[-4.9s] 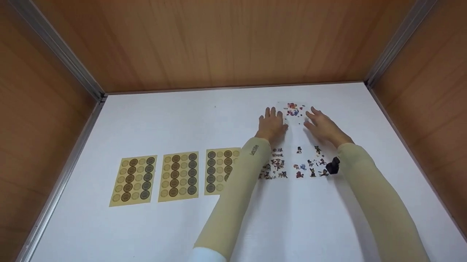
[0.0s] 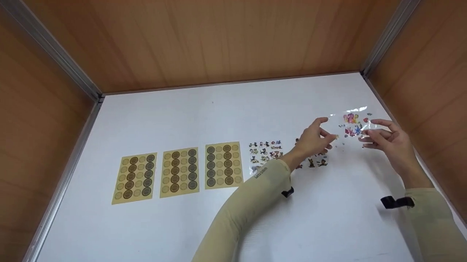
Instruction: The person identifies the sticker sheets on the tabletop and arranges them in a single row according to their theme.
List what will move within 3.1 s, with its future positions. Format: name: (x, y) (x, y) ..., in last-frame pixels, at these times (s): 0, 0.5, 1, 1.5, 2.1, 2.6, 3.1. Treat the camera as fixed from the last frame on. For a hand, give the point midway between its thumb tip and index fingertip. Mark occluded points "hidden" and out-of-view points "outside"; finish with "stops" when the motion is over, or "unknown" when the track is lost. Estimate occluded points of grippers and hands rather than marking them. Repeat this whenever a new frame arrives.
clear sticker sheet with pink and blue cartoon characters: (353, 127) (352, 147) (348, 149) stops
left hand: (329, 128) (332, 141) stops
right hand: (366, 127) (366, 140) (358, 143) (356, 145) stops

